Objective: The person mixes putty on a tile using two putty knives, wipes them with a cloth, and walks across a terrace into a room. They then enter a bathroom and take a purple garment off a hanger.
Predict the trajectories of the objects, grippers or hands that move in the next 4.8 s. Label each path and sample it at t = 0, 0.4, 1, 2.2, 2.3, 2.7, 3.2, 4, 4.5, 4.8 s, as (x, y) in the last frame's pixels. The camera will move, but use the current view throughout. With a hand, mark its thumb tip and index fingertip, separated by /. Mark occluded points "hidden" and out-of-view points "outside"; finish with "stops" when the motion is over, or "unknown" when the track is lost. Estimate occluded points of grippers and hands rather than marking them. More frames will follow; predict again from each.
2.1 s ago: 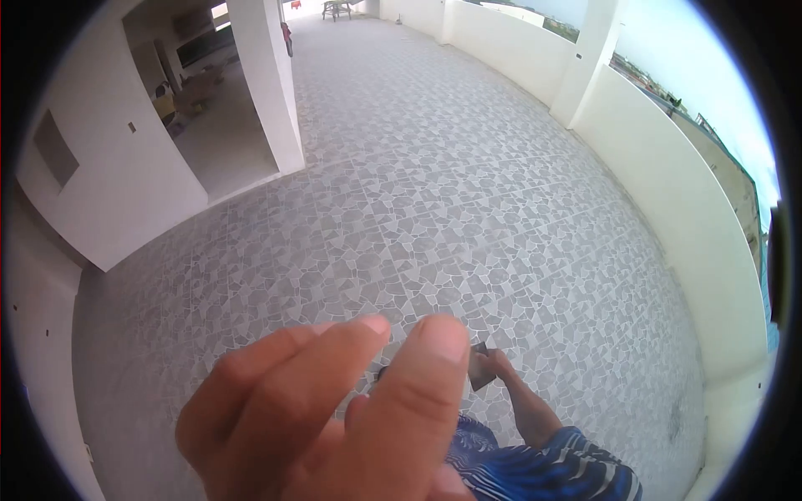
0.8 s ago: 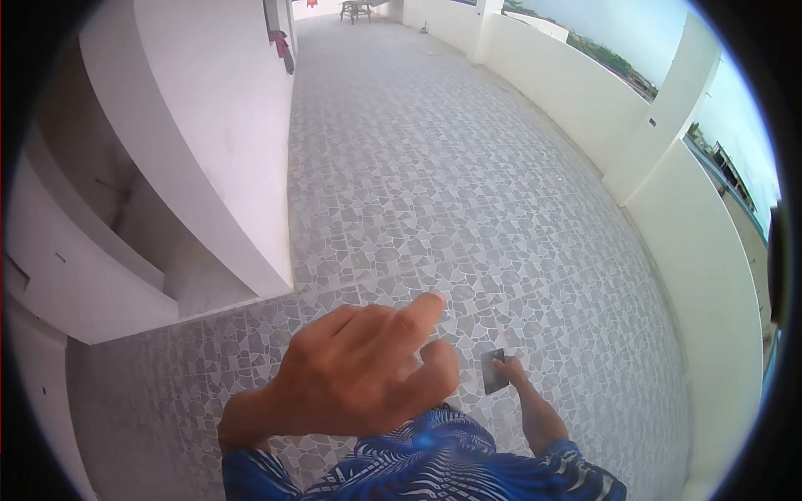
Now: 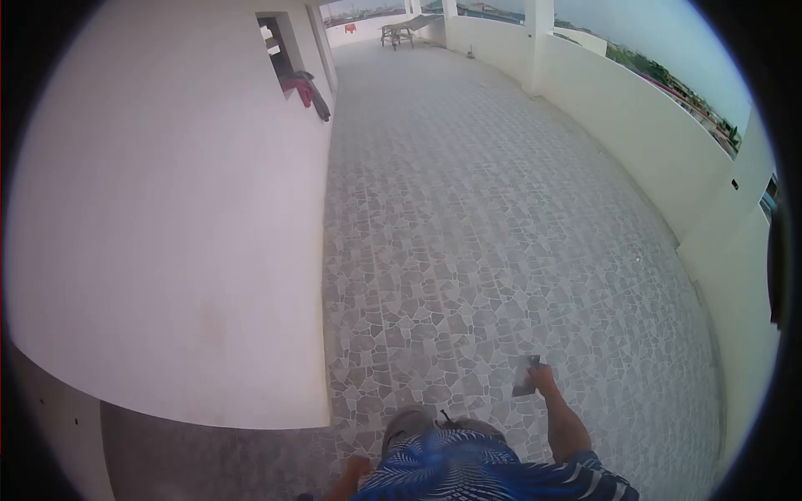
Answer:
metal putty knives: (526, 374) (488, 280) (471, 224) (408, 109) (405, 104) (392, 82) (399, 88) (385, 64) (394, 66) (399, 67)
red striped cloth: (298, 88) (298, 88) (298, 88) (298, 88) (298, 88) (299, 90) (311, 77) (344, 49) (357, 60) (361, 68)
left hand: (368, 441)/(371, 443) (369, 358)/(371, 362) (361, 187)/(363, 189) (313, 81)/(310, 85) (301, 83)/(296, 87) (294, 81)/(289, 85) (327, 79)/(324, 82) (340, 43)/(338, 44) (353, 55)/(352, 56) (355, 64)/(355, 66)
right hand: (528, 367)/(532, 371) (486, 271)/(493, 278) (466, 227)/(471, 230) (408, 115)/(409, 118) (405, 102)/(406, 105) (392, 80)/(394, 82) (398, 87)/(400, 89) (385, 62)/(387, 64) (397, 71)/(397, 72) (398, 66)/(400, 68)

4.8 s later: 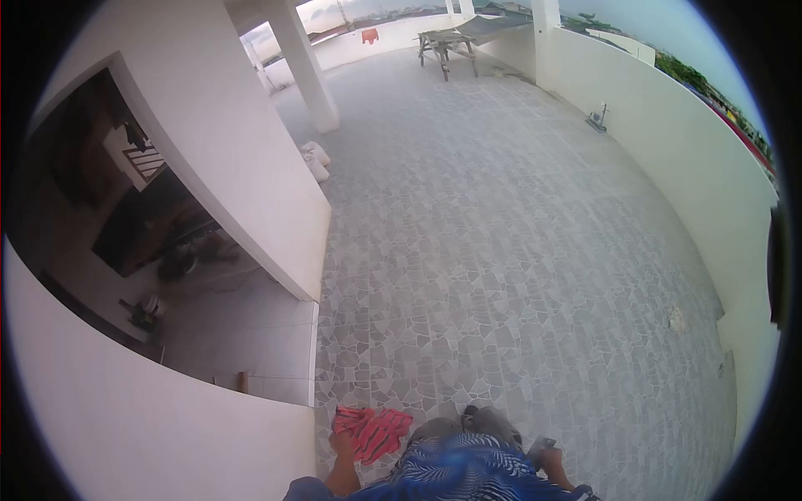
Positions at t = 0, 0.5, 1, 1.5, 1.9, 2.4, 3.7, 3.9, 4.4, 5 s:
metal putty knives: (540, 451) (531, 254) (512, 175) (497, 132) (504, 136) (510, 123) (512, 88) (513, 79) (511, 69) (512, 67)
red striped cloth: (372, 432) (383, 370) (385, 209) (427, 210) (429, 174) (425, 106) (458, 81) (465, 84) (469, 78) (478, 58)
left hand: (339, 425)/(342, 429) (369, 355)/(369, 362) (371, 199)/(370, 207) (411, 198)/(412, 203) (424, 161)/(421, 166) (426, 98)/(426, 103) (453, 73)/(452, 77) (456, 76)/(456, 79) (464, 72)/(464, 73) (475, 51)/(474, 53)
right hand: (540, 449)/(542, 453) (532, 246)/(538, 250) (497, 231)/(498, 237) (496, 128)/(498, 132) (503, 133)/(506, 137) (507, 122)/(509, 124) (511, 87)/(512, 89) (514, 78)/(515, 80) (512, 68)/(513, 69) (512, 66)/(513, 68)

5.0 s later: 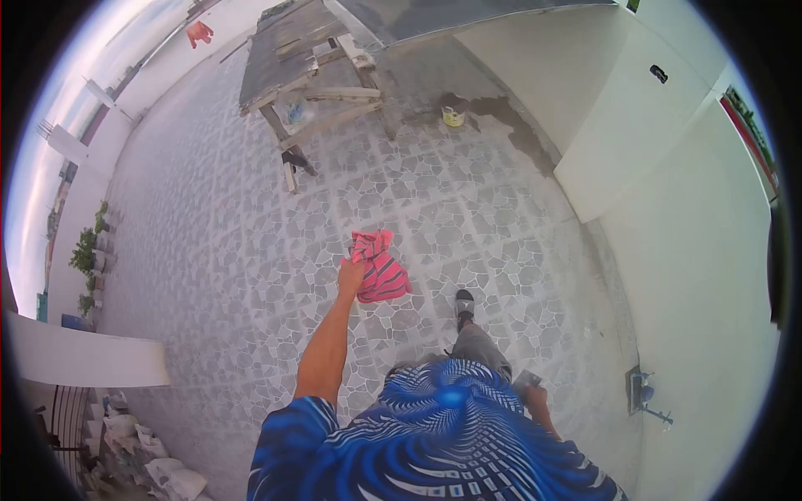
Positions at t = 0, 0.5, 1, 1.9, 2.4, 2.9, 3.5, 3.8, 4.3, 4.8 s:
metal putty knives: (526, 385) (555, 242) (507, 204) hidden hidden hidden hidden hidden hidden hidden
red striped cloth: (378, 268) (453, 185) (458, 221) (458, 221) hidden hidden hidden hidden hidden hidden
left hand: (360, 260)/(356, 262) (417, 184)/(411, 192) (397, 374)/(398, 375) (263, 457)/(260, 441) outside outside outside outside outside outside
right hand: (525, 385)/(525, 391) (556, 233)/(557, 240) (511, 200)/(512, 201) (265, 478)/(252, 477) outside outside outside outside outside outside

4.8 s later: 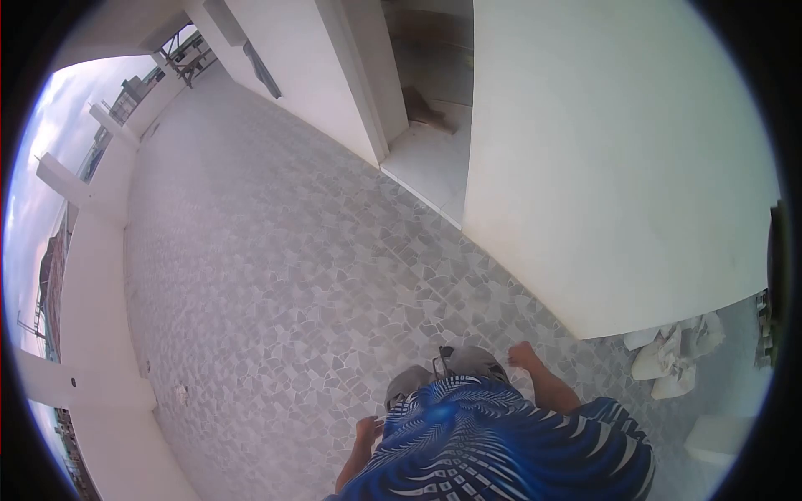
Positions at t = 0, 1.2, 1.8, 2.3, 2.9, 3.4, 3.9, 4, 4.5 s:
left hand: (373, 417)/(378, 415) (373, 137)/(374, 143) (428, 78)/(429, 82) (508, 42)/(509, 45) (512, 45)/(512, 47) (539, 28)/(538, 30) (551, 31)/(551, 33) (554, 31)/(554, 34) (552, 24)/(553, 26)
right hand: (508, 347)/(506, 353) (457, 145)/(459, 149) (515, 95)/(513, 97) (531, 96)/(532, 97) (583, 53)/(583, 54) (586, 54)/(585, 56) (596, 37)/(595, 38) (593, 25)/(593, 27) outside

